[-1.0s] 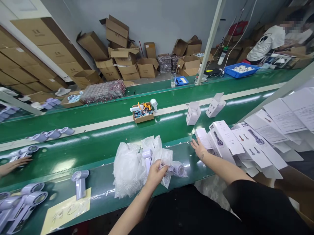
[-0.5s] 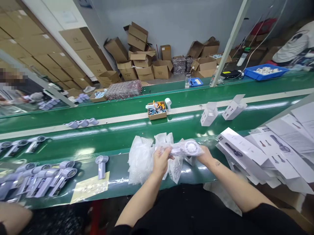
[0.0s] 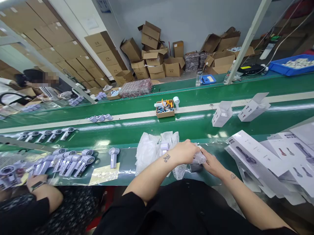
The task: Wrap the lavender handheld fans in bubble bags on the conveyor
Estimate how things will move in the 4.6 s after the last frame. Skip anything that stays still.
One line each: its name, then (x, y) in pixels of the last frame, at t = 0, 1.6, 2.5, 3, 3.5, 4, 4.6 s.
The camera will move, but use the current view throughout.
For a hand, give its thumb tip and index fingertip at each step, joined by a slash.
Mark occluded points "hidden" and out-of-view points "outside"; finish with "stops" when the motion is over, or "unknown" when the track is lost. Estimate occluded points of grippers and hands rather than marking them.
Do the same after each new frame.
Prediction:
white fan retail box: (196, 166) (208, 117) stops
lavender handheld fan: (114, 156) (119, 150) (219, 177) (223, 188) (202, 181) (200, 176) (190, 178)
clear bubble bag: (179, 170) (179, 170) (194, 168) (194, 161) (188, 159) (192, 171) (184, 158)
left hand: (192, 157)/(196, 157) (125, 153)/(128, 158) (190, 161)/(190, 161) (199, 171)/(201, 171) (189, 165)/(191, 164) (194, 169)/(192, 167) (190, 162)/(193, 163)
right hand: (201, 159)/(197, 148) (183, 146)/(186, 145) (218, 174)/(218, 175) (220, 184)/(217, 179) (201, 176)/(201, 173) (203, 174)/(203, 166) (190, 181)/(191, 170)

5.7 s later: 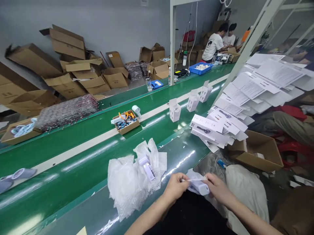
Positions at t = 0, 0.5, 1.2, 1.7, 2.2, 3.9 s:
lavender handheld fan: (199, 187) (193, 155) (155, 153) (183, 141) (182, 137) hidden
clear bubble bag: (196, 181) (197, 153) (160, 151) (183, 140) (181, 136) hidden
white fan retail box: (206, 128) (207, 127) (186, 144) (182, 142) (179, 136) (163, 118)
left hand: (188, 180)/(189, 181) (193, 156)/(192, 158) (147, 153)/(145, 155) (181, 147)/(179, 143) (185, 151)/(183, 144) (139, 191)/(128, 182)
right hand: (200, 180)/(205, 186) (217, 134)/(218, 135) (187, 152)/(191, 145) (184, 151)/(182, 141) (182, 142)/(181, 132) unknown

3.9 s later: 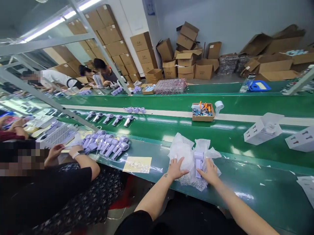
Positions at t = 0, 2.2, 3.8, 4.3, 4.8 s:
bunch of bubble bags: hidden outside outside (186, 219) (227, 171)
left hand: (189, 172)/(183, 157) outside unknown

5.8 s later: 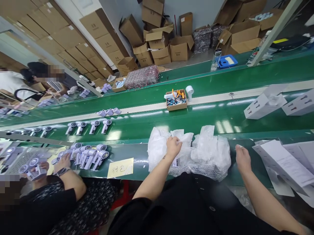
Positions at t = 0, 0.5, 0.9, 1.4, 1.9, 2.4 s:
clear bubble bag: hidden (219, 166) (251, 170) outside (283, 209) (277, 196)
clear bubble bag: hidden (251, 154) (251, 154) (246, 154) (247, 173) (226, 158)
left hand: (181, 143)/(179, 142) (220, 169)/(214, 159) (247, 171)/(241, 152) (250, 173)/(252, 173) (249, 166)/(246, 169) (218, 154)/(213, 144)
right hand: (237, 145)/(236, 146) (221, 161)/(219, 161) (252, 169)/(249, 164) outside/(309, 225) (283, 191)/(281, 176) (280, 173)/(275, 164)

